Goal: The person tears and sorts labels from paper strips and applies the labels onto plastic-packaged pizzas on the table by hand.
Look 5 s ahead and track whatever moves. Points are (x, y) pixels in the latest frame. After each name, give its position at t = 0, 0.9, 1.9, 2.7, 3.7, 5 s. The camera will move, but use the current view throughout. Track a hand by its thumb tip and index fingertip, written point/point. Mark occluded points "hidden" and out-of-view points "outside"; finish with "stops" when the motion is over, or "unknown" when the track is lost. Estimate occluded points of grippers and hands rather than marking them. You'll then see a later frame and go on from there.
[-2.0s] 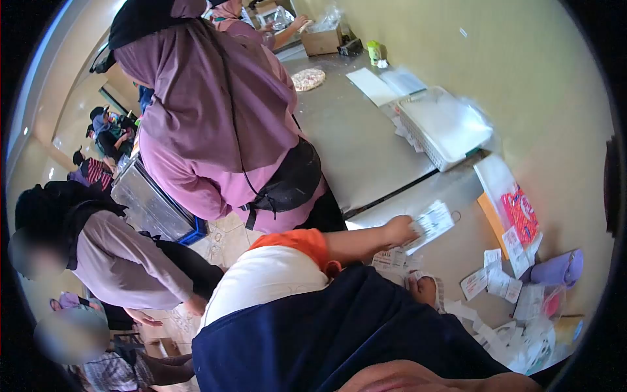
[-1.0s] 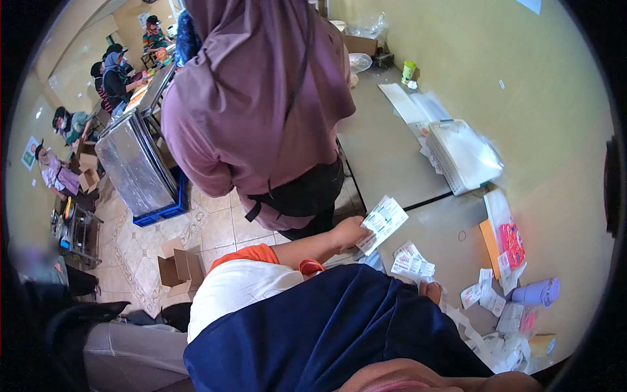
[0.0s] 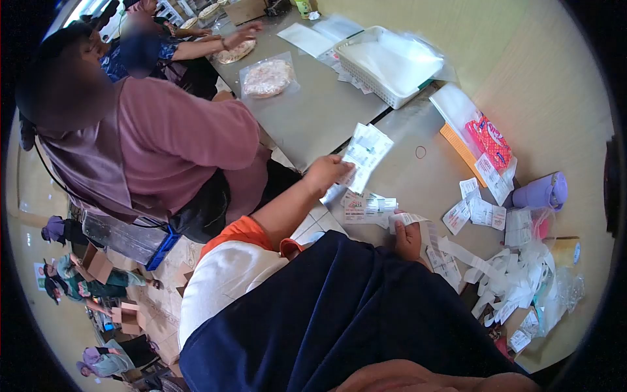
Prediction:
printed white pizza label: (364, 156) (304, 125) (339, 133) (312, 82) (308, 96) (304, 78)
pizza in clear plastic bag: (267, 78) (267, 78) (267, 78) (267, 78) (315, 92) (314, 88)
long white sticker strip: (411, 220) (437, 195) (436, 195) (436, 195) (436, 195) (435, 200)
left hand: (352, 167)/(353, 168) (301, 134)/(304, 135) (331, 143)/(332, 144) (320, 106)/(322, 104) (345, 104)/(334, 89) (306, 105)/(291, 105)
right hand: (398, 223)/(397, 216) (423, 196)/(420, 191) (422, 195)/(420, 190) (421, 195)/(420, 189) (420, 196)/(420, 190) (421, 201)/(421, 196)

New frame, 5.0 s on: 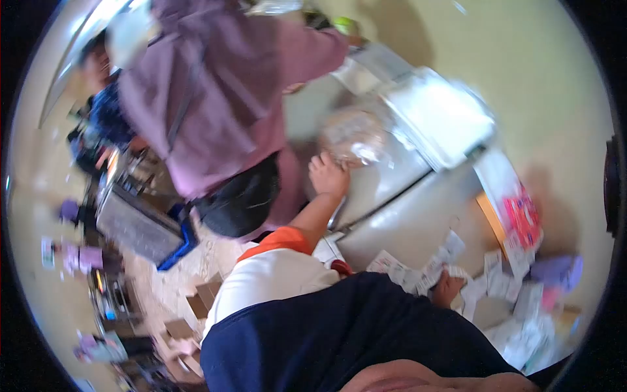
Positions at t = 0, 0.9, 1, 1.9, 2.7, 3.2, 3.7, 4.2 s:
printed white pizza label: (345, 127) hidden hidden (429, 205) stops
printed white pizza label: (444, 255) hidden hidden (454, 261) (419, 245) (435, 278) (430, 257) (345, 206)
pizza in clear plastic bag: (354, 137) (418, 247) (434, 241) (421, 214) stops
long white sticker strip: (458, 273) (470, 290) (470, 289) (476, 289) (465, 298) (471, 298) (470, 293) (457, 293)
left hand: (344, 163)/(328, 159) (392, 198)/(391, 207) (399, 205)/(400, 214) (425, 283)/(426, 267) (418, 251)/(420, 247) (437, 276)/(439, 271) (421, 260)/(418, 253) (326, 219)/(328, 220)
right hand: (444, 273)/(445, 267) (446, 272)/(445, 266) (444, 273)/(448, 266) (466, 285)/(458, 276) (465, 300)/(459, 289) (459, 303)/(455, 296) (463, 298)/(459, 292) (448, 300)/(451, 294)

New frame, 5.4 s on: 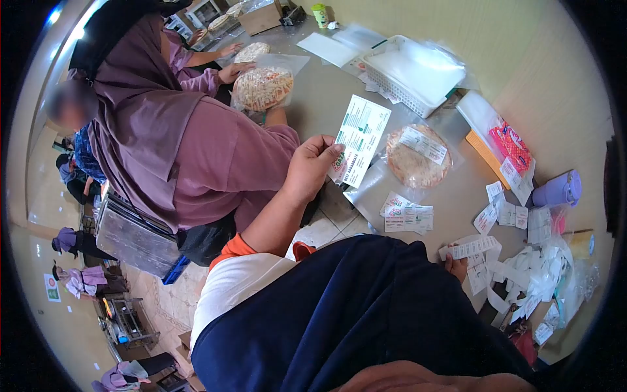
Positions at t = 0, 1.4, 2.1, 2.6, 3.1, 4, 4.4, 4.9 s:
printed white pizza label: (359, 141) (323, 99) (330, 176) (344, 128) (355, 116) (423, 129) (433, 143) (433, 143)
pizza in clear plastic bag: (263, 87) (263, 87) (263, 87) (263, 87) (263, 87) (406, 144) (415, 156) (415, 156)
left hand: (340, 145)/(342, 147) (316, 111)/(317, 111) (325, 186)/(325, 184) (334, 133)/(336, 133) (330, 119)/(334, 123) (383, 101)/(387, 102) (388, 201)/(384, 200) (397, 234)/(404, 200)

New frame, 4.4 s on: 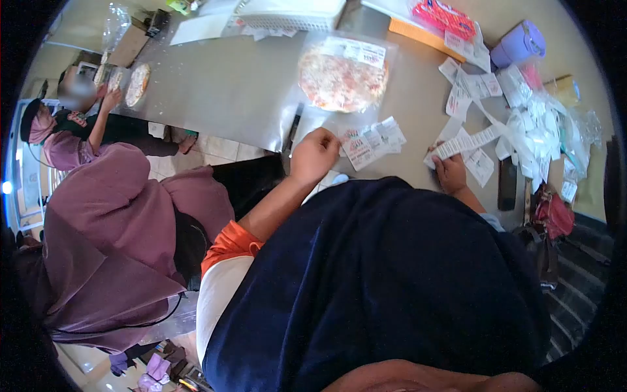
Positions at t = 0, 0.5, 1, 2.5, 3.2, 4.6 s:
printed white pizza label: (366, 146) (375, 141) (381, 144) (335, 177) (416, 171) (396, 162)
long white sticker strip: (462, 144) (468, 145) (465, 144) (432, 126) (455, 144) (442, 138)
left hand: (340, 141)/(334, 142) (371, 168)/(356, 128) (368, 163)/(359, 132) (349, 193)/(332, 174) (390, 185)/(376, 165) (372, 161)/(370, 153)
right hand: (434, 159)/(433, 150) (436, 161)/(433, 152) (437, 158)/(436, 151) (432, 129)/(425, 124) (437, 153)/(426, 142) (417, 156)/(415, 149)

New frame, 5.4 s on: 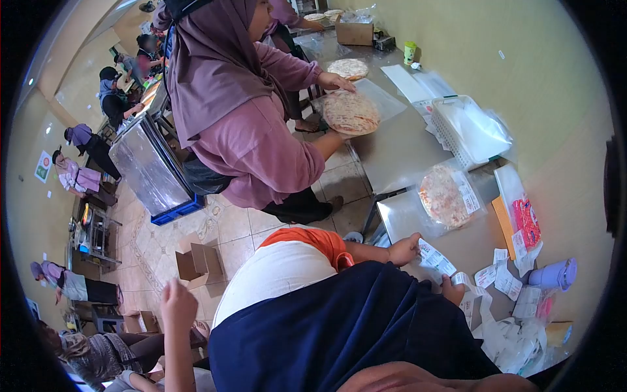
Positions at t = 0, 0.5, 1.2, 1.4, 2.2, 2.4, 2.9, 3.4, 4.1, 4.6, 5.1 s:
printed white pizza label: (434, 259) (435, 263) (434, 260) (443, 259) (443, 259) (443, 259) (443, 259) (443, 259) (443, 259) (444, 256) (375, 158)
long white sticker strip: (463, 280) (464, 284) (476, 272) (477, 267) (468, 259) (471, 259) (468, 270) (463, 275) (467, 282) (455, 284) (456, 286)
left hand: (417, 252)/(420, 244) (421, 251)/(423, 245) (422, 247)/(420, 241) (428, 248)/(426, 235) (443, 269)/(444, 265) (450, 267)/(456, 260) (445, 260)/(446, 255) (428, 264)/(424, 260) (421, 253)/(431, 239) (431, 242)/(431, 240) (365, 164)/(369, 166)
right hand: (446, 276)/(449, 277) (442, 282)/(446, 283) (469, 275)/(467, 268) (466, 270)/(463, 271) (462, 262)/(453, 270) (459, 264)/(451, 273) (469, 270)/(462, 276) (440, 275)/(439, 279) (441, 274)/(440, 277) (430, 278)/(433, 278) (430, 278)/(433, 278)

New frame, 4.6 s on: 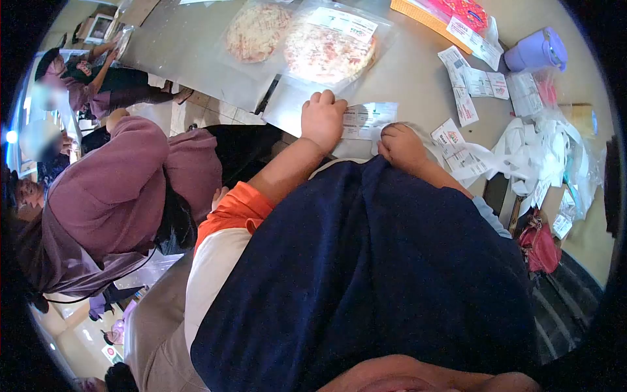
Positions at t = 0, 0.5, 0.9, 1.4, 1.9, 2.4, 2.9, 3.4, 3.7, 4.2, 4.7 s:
printed white pizza label: (366, 120) (212, 94) (222, 69) (226, 76) (232, 76) (247, 30) (280, 22) (328, 16) stops
pizza in clear plastic bag: (258, 31) (258, 31) (258, 31) (258, 31) (258, 31) (258, 31) (213, 43) (330, 32) (312, 38) stops
long white sticker strip: (416, 131) (420, 131) (433, 152) (429, 144) (430, 143) (429, 138) (429, 136) (427, 138) (398, 117) (397, 121) (396, 126)
left hand: (343, 111)/(342, 107) (218, 101)/(224, 99) (228, 80)/(231, 79) (227, 90)/(229, 89) (231, 93)/(230, 91) (230, 48)/(236, 48) outside (301, 43)/(302, 47) (329, 75)/(316, 71) (384, 131)/(382, 132) (388, 145)/(386, 128)
right hand: (380, 146)/(384, 142) (381, 144)/(385, 141) (380, 143)/(385, 141) (380, 139)/(385, 138) (379, 138)/(384, 137) (379, 140)/(384, 140) (381, 139)/(385, 140) (379, 139)/(386, 139) (394, 127)/(397, 132) (417, 102)/(402, 115) (399, 121)/(399, 136)

